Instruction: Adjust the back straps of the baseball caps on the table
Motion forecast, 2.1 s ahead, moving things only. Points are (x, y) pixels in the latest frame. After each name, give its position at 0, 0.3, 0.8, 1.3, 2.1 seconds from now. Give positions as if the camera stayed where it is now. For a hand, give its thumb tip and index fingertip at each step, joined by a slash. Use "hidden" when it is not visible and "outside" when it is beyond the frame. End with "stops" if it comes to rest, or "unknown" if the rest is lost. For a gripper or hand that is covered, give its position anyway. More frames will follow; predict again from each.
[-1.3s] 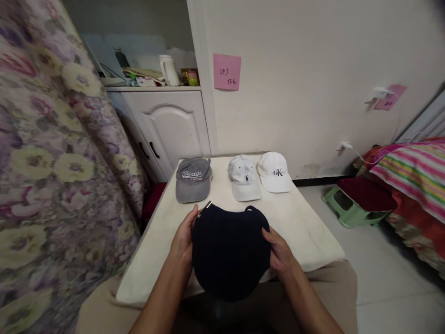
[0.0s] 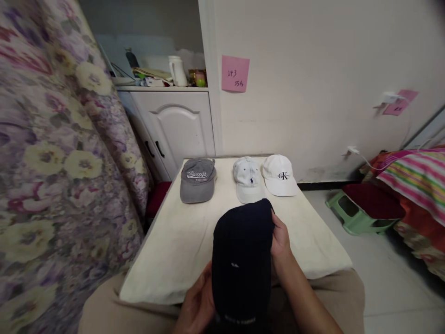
navy baseball cap: (242, 262) (237, 258) (200, 205) (197, 192) (194, 178)
left hand: (210, 277)/(216, 262) (212, 294)/(217, 279) (175, 227)/(178, 204) unknown
right hand: (268, 211)/(259, 210) (266, 212)/(259, 209) (249, 231)/(241, 233) (244, 235)/(240, 235) (244, 235)/(240, 235)

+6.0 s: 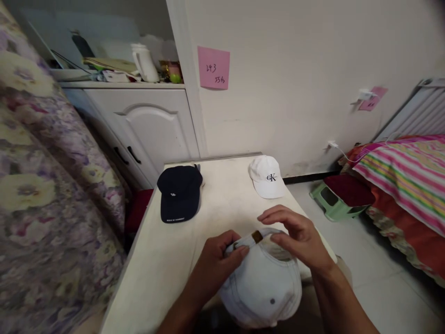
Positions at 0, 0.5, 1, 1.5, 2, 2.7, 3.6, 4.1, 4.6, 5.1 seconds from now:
pale blue Polo cap: (261, 278) (253, 288) (248, 299) (245, 307) (247, 314) (258, 311) (249, 314) (247, 300) (243, 299) (248, 291)
left hand: (248, 246)/(240, 256) (240, 253)/(242, 255) (241, 255)/(240, 260) (238, 267)/(236, 265) (241, 266)/(239, 276) (245, 257)/(248, 260) (237, 271)/(232, 269) (222, 263)/(223, 264) (221, 252)/(218, 258) (215, 238)/(218, 237)
right hand: (269, 237)/(264, 226) (246, 255)/(245, 246) (248, 272)/(255, 258) (242, 253)/(240, 250) (244, 257)/(240, 253) (246, 251)/(239, 257) (246, 259)/(243, 261) (258, 230)/(254, 232) (267, 239)/(255, 228) (285, 245)/(276, 239)

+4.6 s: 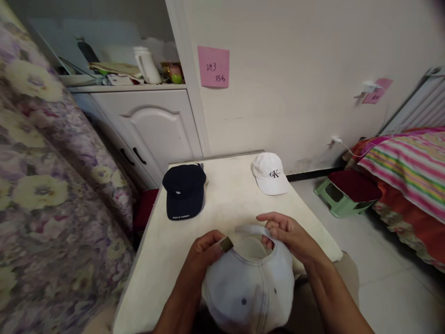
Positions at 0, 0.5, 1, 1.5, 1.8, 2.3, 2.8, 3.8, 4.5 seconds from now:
pale blue Polo cap: (248, 284) (251, 276) (241, 256) (237, 244) (236, 245) (237, 243) (242, 240) (177, 151) (180, 187)
left hand: (226, 243)/(223, 250) (220, 230)/(223, 230) (215, 215)/(217, 215) (215, 208)/(221, 208) (221, 218)/(226, 217) (222, 217)/(223, 216) (226, 261)/(229, 251) (157, 176)/(157, 166) (165, 207)/(164, 196)
right hand: (270, 232)/(259, 221) (288, 236)/(280, 231) (270, 214)/(258, 209) (263, 212)/(258, 211) (260, 213)/(253, 213) (254, 218)/(244, 221) (256, 218)/(248, 220) (255, 222)/(252, 219) (252, 222)/(249, 219)

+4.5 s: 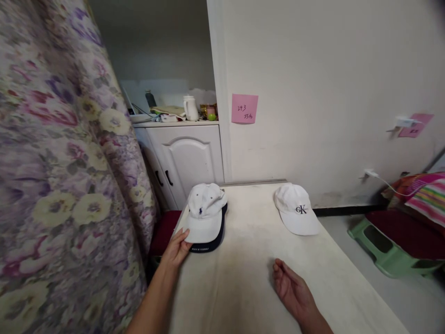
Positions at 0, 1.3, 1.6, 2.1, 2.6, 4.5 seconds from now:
pale blue Polo cap: (205, 212) (205, 221) (210, 218) stops
white CK cap: (297, 208) (297, 208) (297, 208) (297, 208) (297, 208) (285, 293)
left hand: (189, 232)/(189, 220) (195, 242)/(189, 234) (209, 211)/(197, 200) (209, 237)/(188, 227) (207, 242)/(192, 234) (223, 272)/(224, 270)
right hand: (282, 266)/(278, 262) (280, 267)/(277, 263) (280, 266)/(277, 263) (280, 266)/(278, 262) (281, 264)/(278, 261) outside

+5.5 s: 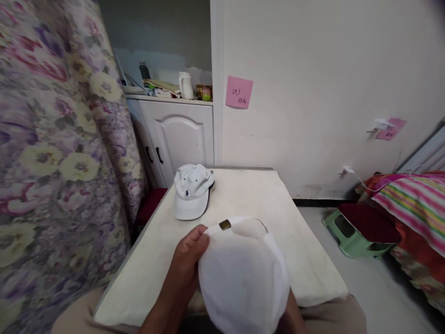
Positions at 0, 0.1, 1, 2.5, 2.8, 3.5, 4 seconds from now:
white CK cap: (243, 276) (248, 280) (250, 333) (250, 330) (241, 317) (251, 290) (239, 274)
left hand: (211, 233)/(211, 239) (215, 239)/(215, 247) (239, 268)/(237, 282) (224, 267)/(221, 277) (220, 250)/(217, 251) (224, 252)/(230, 256) (214, 235)/(219, 231)

